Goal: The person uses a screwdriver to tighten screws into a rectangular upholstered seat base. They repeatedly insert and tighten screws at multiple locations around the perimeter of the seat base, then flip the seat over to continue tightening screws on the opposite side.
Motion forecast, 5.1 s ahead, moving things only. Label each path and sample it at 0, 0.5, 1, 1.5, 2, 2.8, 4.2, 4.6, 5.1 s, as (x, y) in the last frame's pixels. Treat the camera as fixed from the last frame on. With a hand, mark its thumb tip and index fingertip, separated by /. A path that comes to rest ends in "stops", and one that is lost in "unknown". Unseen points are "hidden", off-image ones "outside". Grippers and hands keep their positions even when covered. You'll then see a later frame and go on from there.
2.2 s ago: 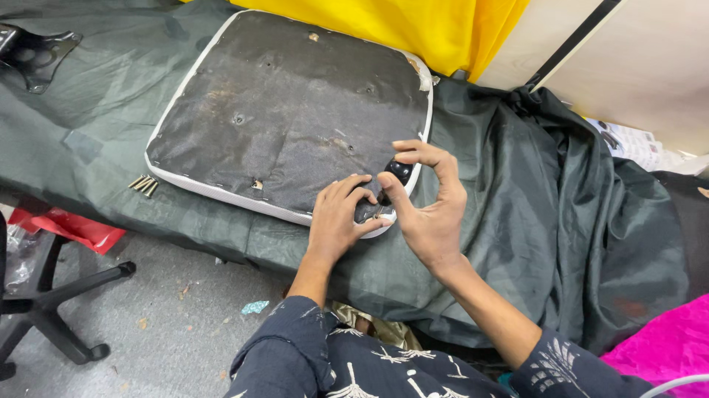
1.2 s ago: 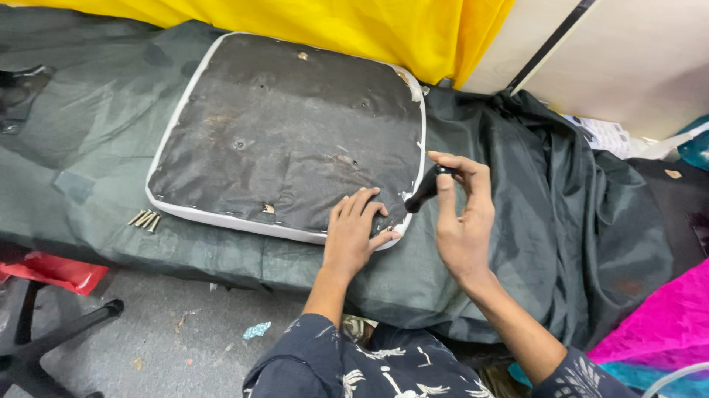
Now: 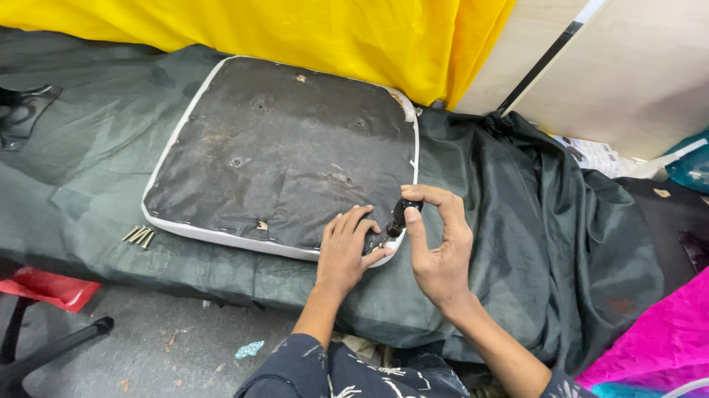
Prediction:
black-handled screwdriver: (398, 221) (396, 225) (399, 228) (400, 225) (409, 217) (412, 229) (404, 223) stops
left hand: (390, 251)/(373, 230) (390, 251)/(374, 230) (388, 249)/(372, 231) (388, 253)/(373, 234) (392, 252)/(373, 234) (391, 254)/(373, 236) (389, 256)/(382, 244) stops
right hand: (409, 212)/(410, 198) (394, 225)/(406, 210) (403, 220)/(414, 206) (408, 212)/(414, 201) (425, 198)/(431, 182) (414, 219)/(437, 207) (408, 210)/(431, 185) (401, 209)/(418, 196) (394, 210)/(416, 197)

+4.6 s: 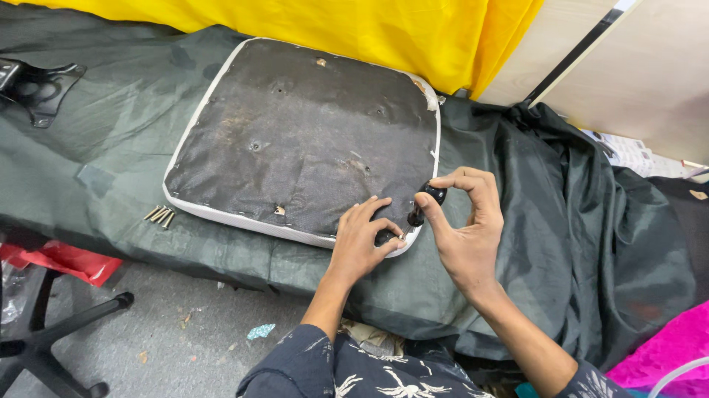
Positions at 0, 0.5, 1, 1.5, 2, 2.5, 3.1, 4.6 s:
right hand: (420, 196)/(438, 183) (413, 197)/(437, 183) (428, 190)/(450, 178) (436, 188)/(448, 167) (437, 198)/(444, 182) (426, 199)/(445, 182) (420, 193)/(437, 183) (430, 188)/(434, 174)

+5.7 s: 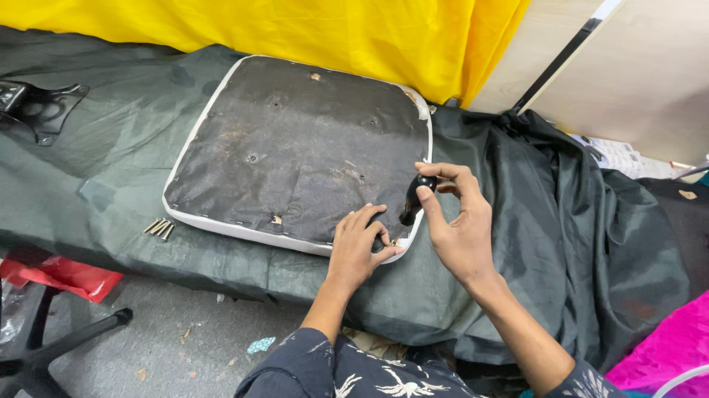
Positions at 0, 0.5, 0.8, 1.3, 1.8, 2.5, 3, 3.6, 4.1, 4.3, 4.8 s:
black-handled screwdriver: (411, 208) (408, 213) (414, 214) (416, 209) (419, 216) (425, 210) (424, 214) (420, 211) (421, 204) (428, 205) (431, 204)
left hand: (400, 251)/(380, 243) (402, 251)/(381, 245) (402, 250)/(381, 244) (402, 250)/(382, 243) (403, 252)/(382, 245) (402, 253)/(382, 244) (403, 253)/(383, 244) (401, 251)/(394, 230) (400, 247)/(397, 233) stops
right hand: (419, 189)/(426, 172) (412, 200)/(415, 184) (419, 199)/(428, 179) (429, 201)/(435, 182) (425, 207)/(438, 185) (441, 194)/(439, 177) (433, 200)/(446, 179) (433, 197)/(444, 165) (437, 185)/(438, 161) (435, 188)/(448, 168) (454, 183)/(467, 154)

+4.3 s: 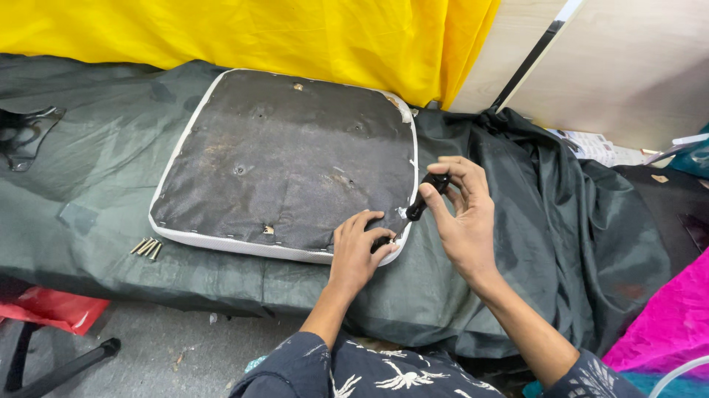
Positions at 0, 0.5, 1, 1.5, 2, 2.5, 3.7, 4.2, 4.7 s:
black-handled screwdriver: (419, 206) (422, 205) (453, 209) (380, 216) (347, 192) (294, 175) (297, 165) stops
bunch of brass screws: (146, 248) (146, 248) (146, 248) (146, 248) (146, 248) (146, 248) (146, 248) (151, 216) (153, 207)
single metal screw: (395, 238) (393, 240) (344, 229) (297, 218) (223, 218) (152, 218) (161, 215) hidden hidden
left hand: (394, 249)/(390, 237) (399, 246)/(388, 240) (337, 207)/(343, 199) (262, 218)/(294, 211) (239, 195)/(239, 189) (162, 209)/(159, 206) (191, 240)/(156, 208) (180, 229)/(166, 208) (177, 218)/(170, 197)
right hand: (424, 189)/(435, 169) (442, 183)/(452, 154) (509, 211)/(512, 205) (424, 209)/(422, 209) (366, 196)/(380, 186) (304, 196)/(320, 180) (305, 188)/(320, 176) stops

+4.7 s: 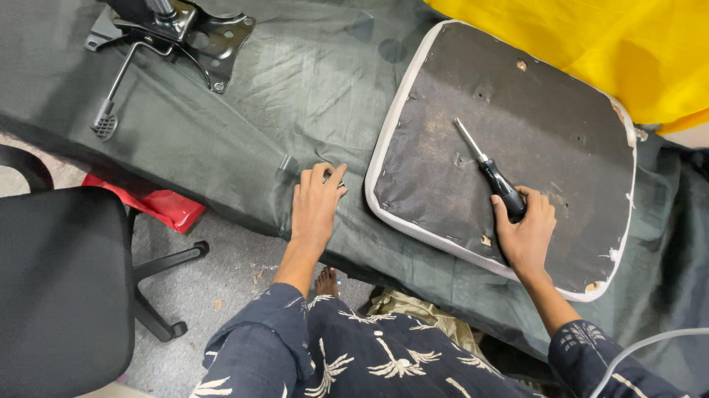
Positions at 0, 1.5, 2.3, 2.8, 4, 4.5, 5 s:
black-handled screwdriver: (491, 171) (491, 176) (491, 174) (490, 173) (484, 182) (478, 181) (548, 193)
bunch of brass screws: (336, 181) (315, 110) (316, 137) stops
left hand: (345, 192)/(343, 167) (328, 116)/(315, 97) (315, 172)/(282, 147) (320, 144)/(304, 150) (448, 186)/(438, 143) (444, 173)/(429, 135) (441, 150)/(422, 116)
right hand: (495, 199)/(517, 191) (494, 201)/(517, 192) (494, 199)/(515, 191) (495, 200)/(516, 191) (494, 208)/(522, 192) (497, 215)/(518, 205) (570, 224)/(592, 214)

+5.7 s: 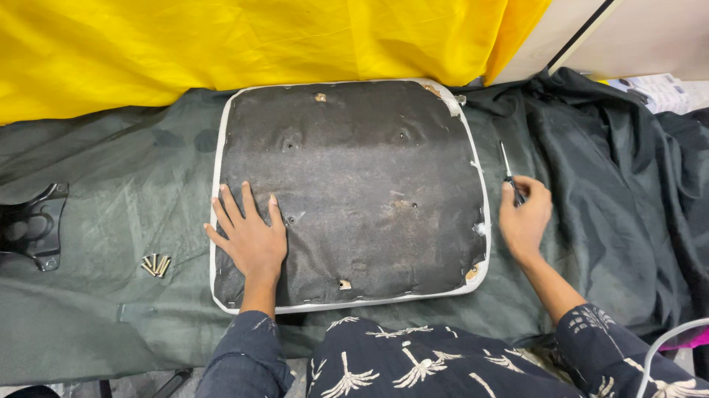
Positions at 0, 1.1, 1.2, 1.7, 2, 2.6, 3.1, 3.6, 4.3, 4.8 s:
black-handled screwdriver: (511, 180) (492, 187) stops
upholstered seat base with white edge: (348, 192) (325, 185) (325, 185) (327, 183) (329, 193) (338, 194) (355, 190) (366, 210) (357, 209) (353, 202)
left hand: (273, 201)/(243, 184) (294, 247)/(245, 262) (293, 255)/(241, 281) (283, 258)/(285, 287) (282, 267)/(274, 284) (241, 272)/(247, 255) (232, 212)/(248, 200) (262, 162)/(259, 167) (286, 180)/(239, 155) (409, 243)/(386, 196)
right hand: (504, 185)/(517, 180) (373, 130)/(376, 92) (367, 126)/(370, 86) (362, 104)/(369, 72) (420, 113)/(446, 101) (457, 123)/(436, 128) (517, 223)/(498, 203) (491, 301)/(483, 278) (450, 308)/(445, 318) (512, 227)/(514, 233)

